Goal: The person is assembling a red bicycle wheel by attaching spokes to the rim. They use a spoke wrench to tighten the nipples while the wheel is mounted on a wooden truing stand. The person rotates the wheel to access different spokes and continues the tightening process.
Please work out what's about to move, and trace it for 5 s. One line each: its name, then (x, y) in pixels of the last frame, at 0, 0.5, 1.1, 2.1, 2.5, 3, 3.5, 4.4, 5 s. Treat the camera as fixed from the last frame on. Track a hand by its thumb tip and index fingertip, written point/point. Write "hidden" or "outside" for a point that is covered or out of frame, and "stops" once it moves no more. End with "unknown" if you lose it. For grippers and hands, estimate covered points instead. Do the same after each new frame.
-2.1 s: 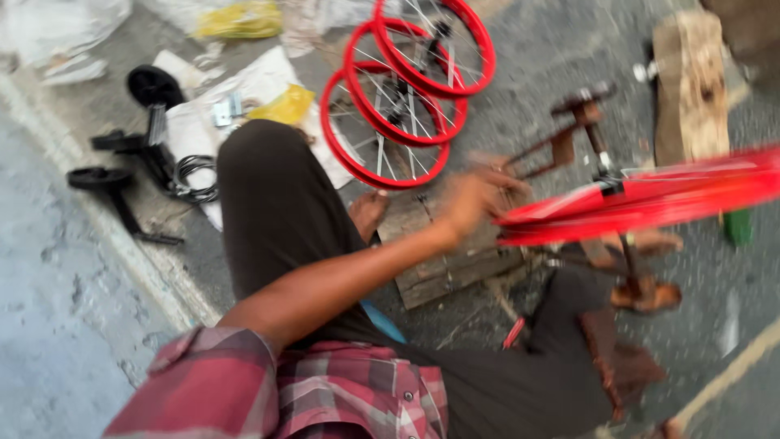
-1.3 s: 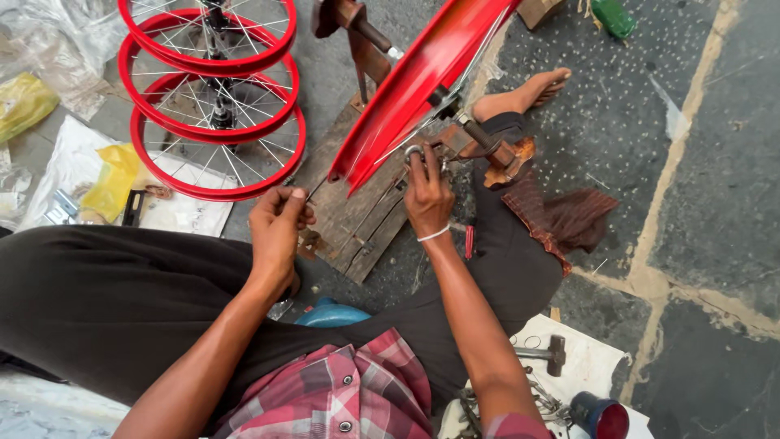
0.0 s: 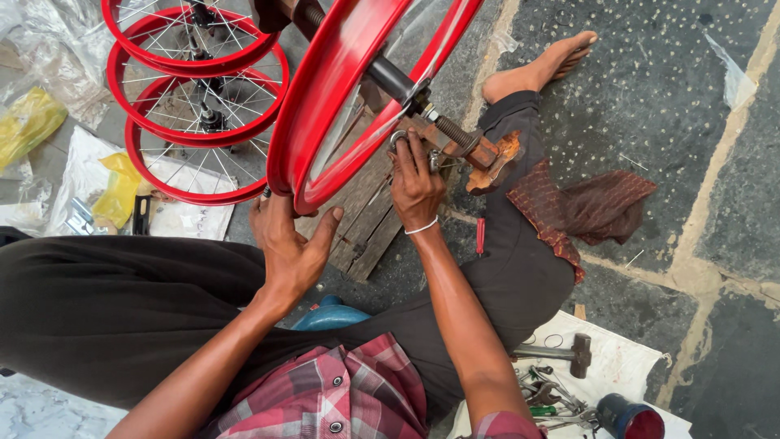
red spoked bicycle wheel: (378, 77) (376, 76) (374, 72) (409, 20) (386, 63) (389, 59) (394, 69) (384, 50) (377, 38)
small round metal spoke wrench: (400, 141) (397, 143) (398, 140) (356, 146) hidden hidden hidden hidden (385, 128)
left hand: (337, 210)/(306, 181) (330, 206)/(315, 189) (361, 113)/(295, 30) (302, 152)/(303, 154) (304, 110)/(296, 96) (325, 100)/(315, 81) (315, 111)/(313, 82) outside (210, 136)/(243, 144)
right hand: (401, 156)/(401, 140) (398, 158)/(399, 142) (395, 155)/(400, 140) (346, 162)/(366, 131) (327, 128)/(317, 70) (332, 93)/(359, 73) (341, 117)/(355, 80) (364, 51)/(373, 30) (388, 147)/(388, 128)

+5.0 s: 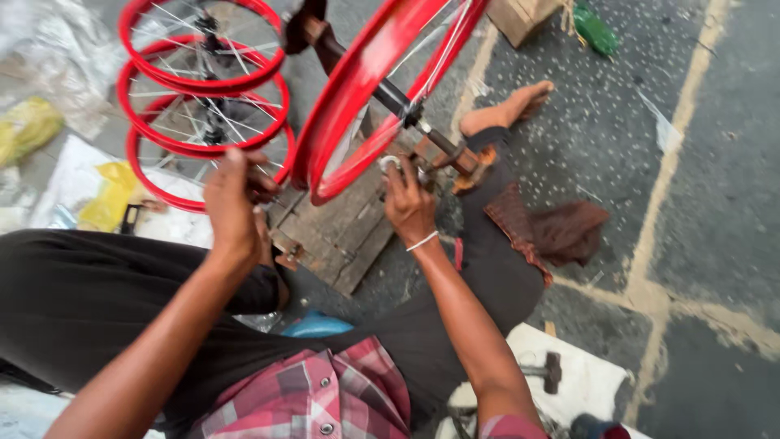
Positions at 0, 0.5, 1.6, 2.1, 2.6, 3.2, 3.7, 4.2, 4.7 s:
red spoked bicycle wheel: (388, 88) (387, 100) (391, 98) (394, 99) (403, 88) (391, 96) (409, 91) (408, 90) (422, 93)
small round metal spoke wrench: (389, 165) (394, 165) (396, 167) (397, 168) (397, 166) (396, 164) (382, 186) (379, 142) (407, 142)
left hand: (234, 159)/(261, 169) (301, 196)/(307, 204) (340, 214)/(322, 191) (338, 212)/(322, 199) (319, 141)/(283, 95) (338, 214)/(320, 190) (312, 197)/(291, 158) (368, 170)/(342, 104) (394, 168)/(370, 111)
right hand: (390, 181)/(391, 164) (393, 178)/(396, 164) (392, 181)/(396, 168) (392, 181)/(395, 168) (392, 177)/(397, 166) (392, 177)/(397, 165) (377, 198)/(385, 184) (377, 151)/(396, 123) (387, 150)/(394, 102)

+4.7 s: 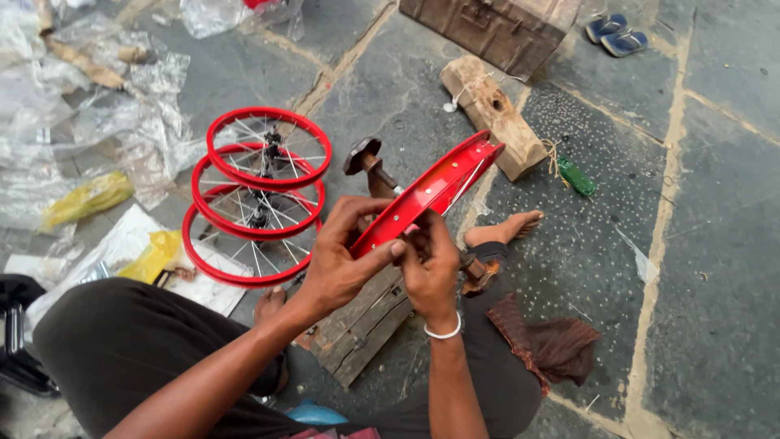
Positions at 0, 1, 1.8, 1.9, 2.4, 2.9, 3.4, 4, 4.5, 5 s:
small round metal spoke wrench: (411, 230) hidden hidden (422, 221) (405, 273) (392, 311) (384, 325) (398, 247) hidden hidden
left hand: (401, 247)/(388, 205) (405, 245)/(388, 203) (402, 239)/(391, 213) (394, 240)/(384, 210) (400, 212)/(389, 185) (278, 230)/(300, 239) (317, 263)/(323, 272) (318, 260)/(325, 269) (303, 261)/(311, 270) (302, 266)/(311, 274)
right hand: (396, 234)/(405, 202) (389, 220)/(409, 215) (407, 234)/(411, 221) (423, 227)/(428, 211) (434, 210)/(427, 204) (390, 320)/(395, 312) (383, 328)/(383, 330) (400, 266)/(400, 248) (409, 259)/(410, 244) (411, 257)/(412, 247)

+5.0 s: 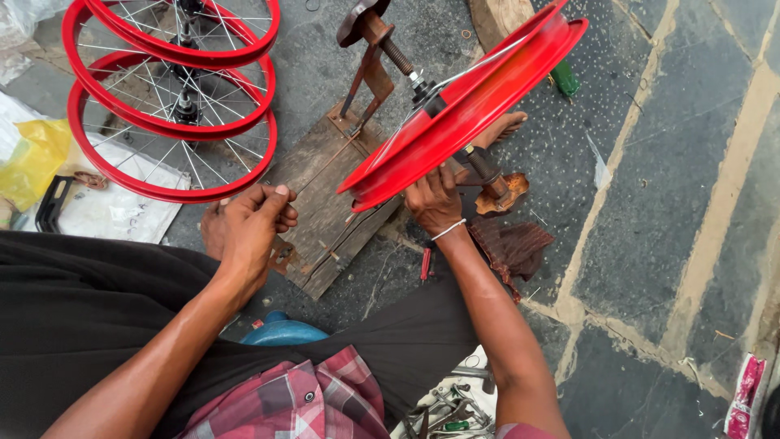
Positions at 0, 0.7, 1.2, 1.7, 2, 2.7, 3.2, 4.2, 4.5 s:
red spoked bicycle wheel: (458, 110) (459, 112) (464, 110) (480, 113) (486, 111) (466, 110) (493, 111) (525, 136) (526, 134)
left hand: (282, 189)/(293, 198) (329, 208)/(322, 192) (365, 208)/(353, 174) (406, 185)/(382, 145) (433, 172)/(423, 108) (371, 204)/(349, 183) (360, 191)/(348, 183) (447, 155)/(430, 138) (452, 155)/(433, 133)
right hand: (409, 176)/(410, 164) (414, 171)/(412, 160) (412, 171)/(413, 158) (410, 176)/(415, 160) (410, 176)/(414, 155) (412, 171)/(415, 158) (396, 210)/(413, 193) (428, 164)/(425, 121) (432, 149)/(457, 140)

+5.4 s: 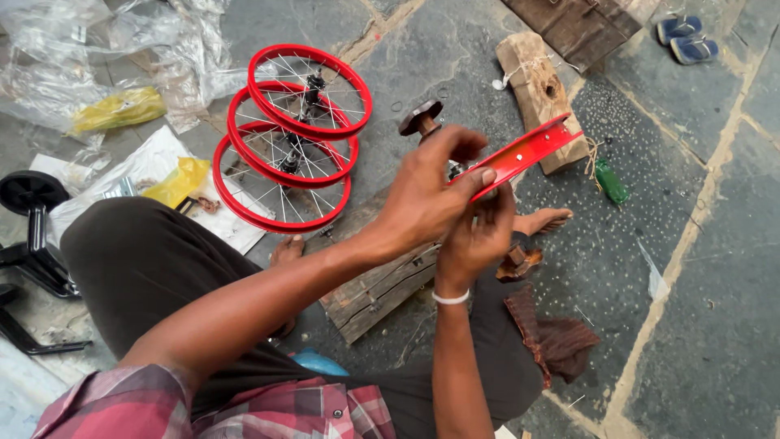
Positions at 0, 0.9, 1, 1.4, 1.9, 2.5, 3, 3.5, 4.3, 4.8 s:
red spoked bicycle wheel: (502, 168) (473, 175) (473, 175) (473, 175) (473, 175) (460, 162) (454, 171) (455, 171) (465, 159) (491, 120)
small round metal spoke wrench: hidden (418, 315) (419, 309) (394, 276) (395, 262) hidden hidden hidden hidden hidden
left hand: (489, 173)/(479, 151) (435, 171)/(420, 164) (437, 172)/(420, 165) (433, 171)/(417, 167) (434, 173)/(415, 170) (345, 155)/(348, 157) (344, 225)/(348, 219) (345, 235)/(350, 226) (373, 235)/(364, 210) (422, 198)/(411, 148)
right hand: (474, 191)/(497, 176) (413, 321)/(418, 322) (414, 315)/(418, 314) (389, 282)/(394, 279) (389, 268)/(394, 262) (411, 236)/(417, 223) (415, 235)/(419, 218) stops

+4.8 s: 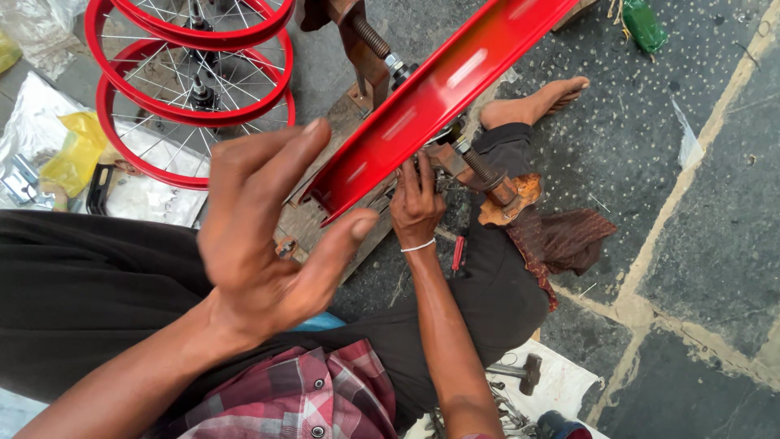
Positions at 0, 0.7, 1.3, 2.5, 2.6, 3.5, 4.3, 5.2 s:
red spoked bicycle wheel: (436, 98) (431, 94) (476, 127) (525, 161) (511, 147) (437, 69) (439, 67) (446, 68)
small round metal spoke wrench: hidden (407, 157) (396, 174) hidden hidden (405, 142) stops
left hand: (367, 206)/(320, 139) (333, 216)/(311, 188) (357, 160)/(341, 171) (393, 157)/(393, 139) (390, 141)/(388, 123) (260, 137)/(285, 151) (322, 182)/(315, 167) (343, 196)/(323, 153)
right hand: (406, 171)/(408, 152) (400, 166)/(405, 150) (383, 183)/(409, 161) (377, 176)/(403, 145) (379, 157)/(400, 125) (399, 155)/(405, 140) stops

